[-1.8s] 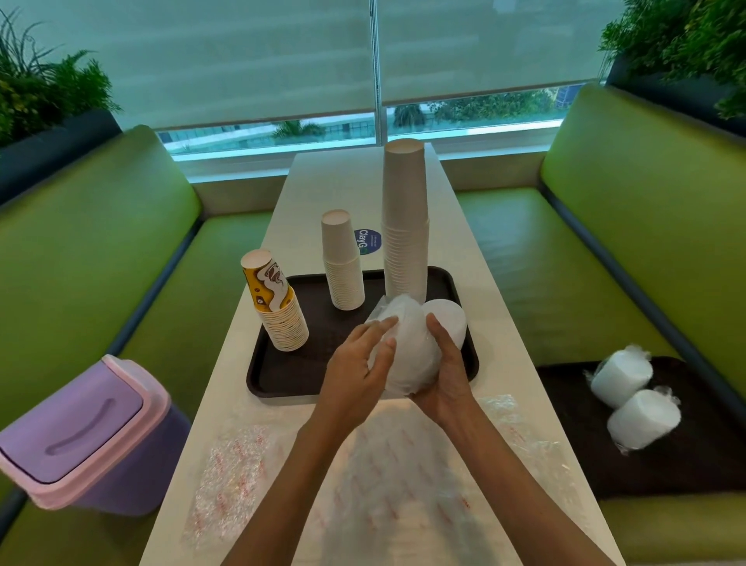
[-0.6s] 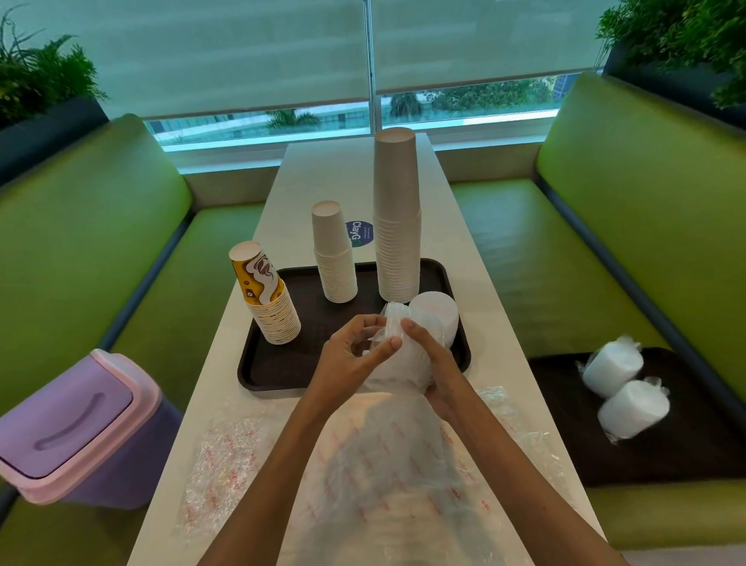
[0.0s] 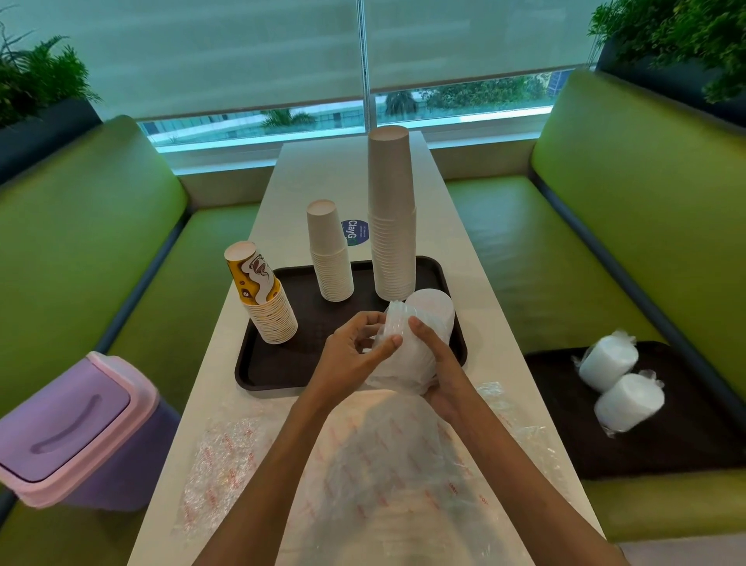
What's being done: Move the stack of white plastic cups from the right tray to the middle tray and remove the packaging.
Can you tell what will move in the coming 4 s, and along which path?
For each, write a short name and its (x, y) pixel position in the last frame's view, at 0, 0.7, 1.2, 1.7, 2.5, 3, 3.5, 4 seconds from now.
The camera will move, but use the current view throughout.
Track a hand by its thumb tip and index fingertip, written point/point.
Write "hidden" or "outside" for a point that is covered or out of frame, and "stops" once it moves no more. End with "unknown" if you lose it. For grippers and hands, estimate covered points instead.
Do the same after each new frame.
clear plastic bag of lids: (406, 348) (424, 350) (439, 343) (461, 334) (484, 318) stops
stack of white plastic lids: hidden (396, 313) (396, 293) (397, 305) (366, 339) (372, 344) stops
left hand: (397, 335)/(390, 314) (399, 312)/(380, 295) (387, 291)/(386, 289) (387, 303)/(387, 306) (355, 334)/(347, 332) (383, 368)/(375, 310) (386, 371)/(377, 320) (392, 362)/(370, 318)
right hand: (408, 325)/(406, 330) (438, 319)/(422, 321) (470, 325)/(436, 315) (493, 318)/(453, 309) (523, 304)/(479, 300) (519, 303)/(473, 299) (522, 311)/(475, 304) (525, 309)/(481, 303)

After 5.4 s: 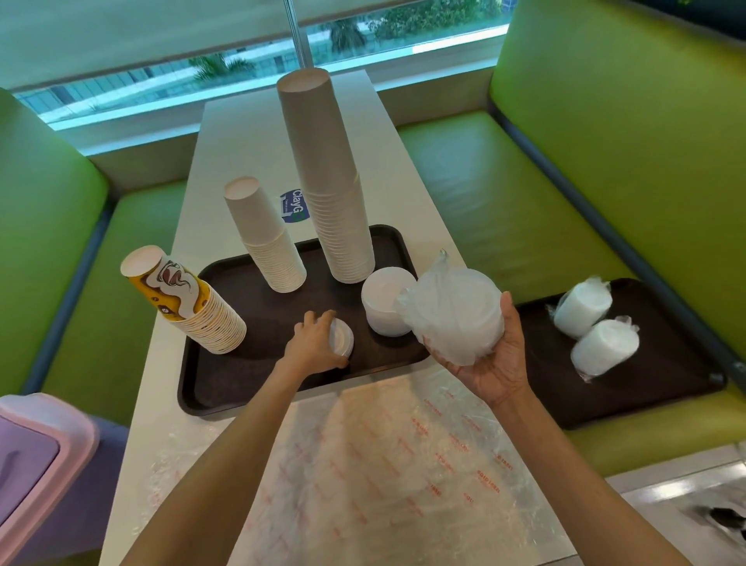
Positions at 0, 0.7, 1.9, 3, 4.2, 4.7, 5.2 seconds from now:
clear plastic bag of lids: (453, 313) (454, 307) (409, 319) (391, 344) (395, 354) (400, 353) (405, 350)
left hand: (348, 362)/(334, 310) (361, 342)/(327, 300) (428, 301)/(420, 244) (390, 346)/(376, 299) (393, 354)/(385, 312) (393, 355)/(386, 313) (384, 339)/(384, 312)
right hand: (497, 296)/(446, 284) (497, 291)/(444, 280) (419, 280)/(388, 276) (388, 302)/(377, 301) (393, 309)/(385, 309) (397, 310)/(377, 315) (405, 306)/(375, 321)

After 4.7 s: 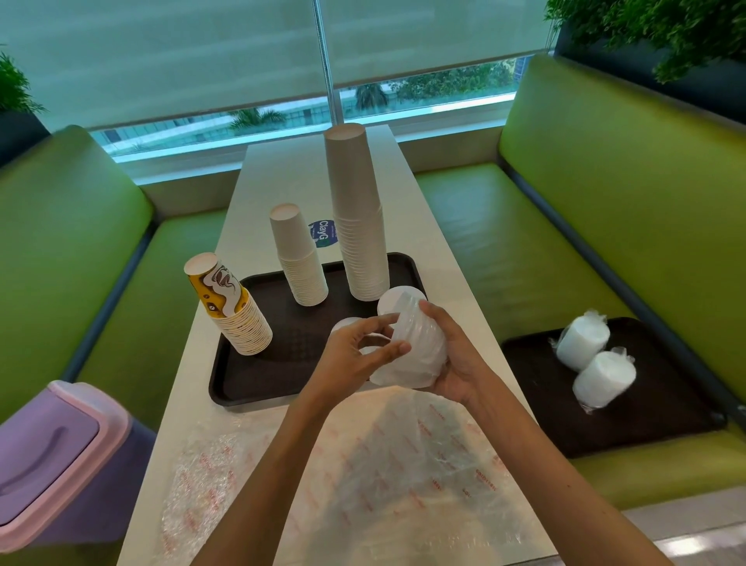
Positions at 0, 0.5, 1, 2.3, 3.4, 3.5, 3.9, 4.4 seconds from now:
clear plastic bag of lids: (410, 348) (415, 346) (416, 347) (462, 308) (471, 311) (470, 310) (464, 310) (460, 310)
stack of white plastic lids: hidden hidden hidden (353, 325) (351, 336) (347, 339) (342, 339) (354, 335)
left hand: (405, 343)/(401, 314) (398, 333)/(399, 313) (422, 333)/(401, 308) (334, 318)/(335, 317) (374, 348)/(345, 315) (369, 354)/(344, 318) (370, 345)/(328, 308) (377, 347)/(346, 311)
right hand: (410, 308)/(391, 321) (417, 305)/(389, 325) (417, 307)/(398, 316) (497, 287)/(460, 287) (507, 287)/(468, 290) (506, 287)/(467, 290) (502, 289)/(466, 289) (498, 289)/(461, 290)

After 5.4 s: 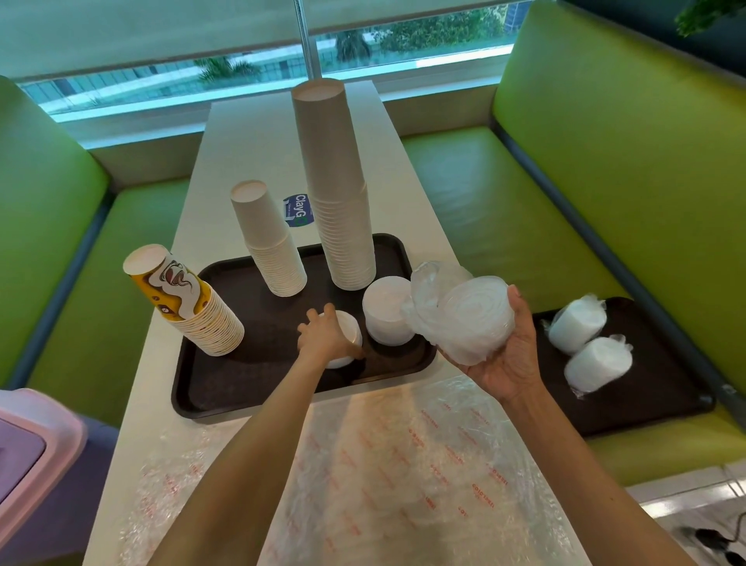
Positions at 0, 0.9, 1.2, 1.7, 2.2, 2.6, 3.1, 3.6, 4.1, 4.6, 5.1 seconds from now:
clear plastic bag of lids: (460, 314) (461, 318) (421, 325) (397, 350) (394, 363) (396, 363) (397, 362) (394, 356) (449, 342) (464, 335) (465, 334)
stack of white plastic lids: (337, 335) (326, 348) (326, 348) (326, 348) (326, 348) (326, 348) (326, 348) (326, 348) (326, 348) (326, 348) hidden
stack of white plastic lids: hidden hidden hidden hidden hidden hidden hidden (364, 338) (312, 297) (333, 330) (335, 333)
left hand: (363, 353)/(330, 308) (359, 342)/(311, 284) (318, 232)/(315, 212) (411, 356)/(401, 297) (399, 359)/(394, 312) (400, 361)/(390, 310) (396, 350)/(389, 309) (366, 321)/(347, 285) (294, 284)/(289, 273) (321, 305)/(323, 301) (326, 302)/(317, 284)
right hand: (506, 292)/(459, 288) (511, 298)/(459, 288) (468, 304)/(416, 289) (417, 315)/(365, 308) (401, 313)/(370, 318) (400, 310)/(370, 319) (402, 311)/(372, 322) (399, 314)/(381, 317) (472, 302)/(437, 304) (497, 297)/(465, 307) (497, 294)/(467, 308)

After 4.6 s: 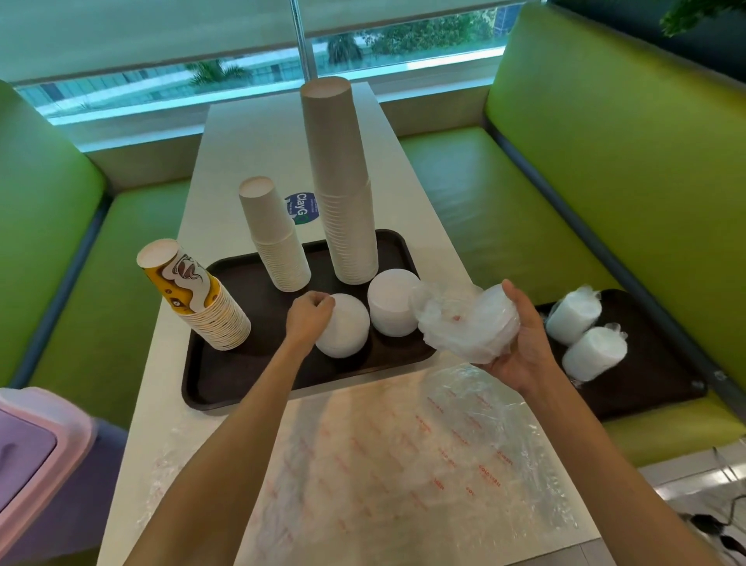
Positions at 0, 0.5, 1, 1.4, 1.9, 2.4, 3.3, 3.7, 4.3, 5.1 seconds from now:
clear plastic bag of lids: (469, 322) (469, 320) (477, 321) (470, 320) (465, 321) (465, 321) (467, 320) (429, 317) (415, 346) (394, 367)
left hand: (328, 298)/(329, 295) (333, 294)/(324, 278) (363, 348)/(346, 291) (363, 344)/(344, 295) (360, 350)/(344, 289) (360, 349)/(351, 294) (362, 351)/(342, 276) (355, 250)/(352, 232) (409, 348)/(404, 329) (398, 334)/(396, 320)
right hand: (500, 283)/(469, 295) (500, 280)/(470, 296) (511, 284)/(480, 299) (502, 280)/(474, 295) (497, 284)/(468, 296) (498, 284)/(468, 296) (501, 283)/(469, 295) (466, 277)/(430, 288) (433, 277)/(398, 295) (406, 302)/(389, 315)

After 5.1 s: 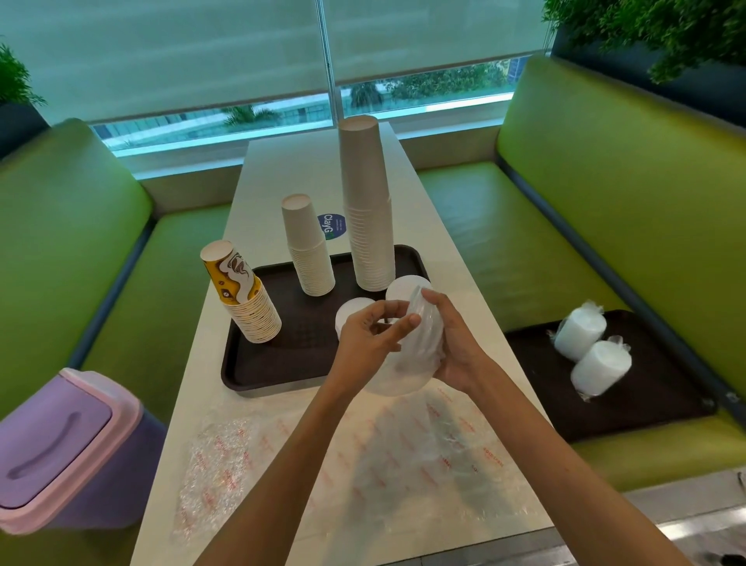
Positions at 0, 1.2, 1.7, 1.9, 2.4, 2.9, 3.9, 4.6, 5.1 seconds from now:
clear plastic bag of lids: (408, 347) (413, 349) (418, 346) (442, 342) (460, 324) stops
stack of white plastic lids: hidden (403, 308) (366, 291) (340, 295) (360, 313) stops
left hand: (413, 314)/(411, 305) (404, 312)/(385, 286) (349, 290)/(344, 279) (325, 293)/(319, 287) (344, 301)/(340, 297) (375, 297)/(353, 270) (378, 344)/(362, 289) (380, 338)/(361, 295) (388, 331)/(364, 284)
right hand: (420, 291)/(404, 308) (426, 296)/(416, 315) (437, 292)/(413, 312) (464, 290)/(440, 313) (491, 275)/(456, 305) (492, 280)/(460, 304) (495, 284)/(466, 307) (494, 280)/(463, 305) (491, 279)/(461, 305)

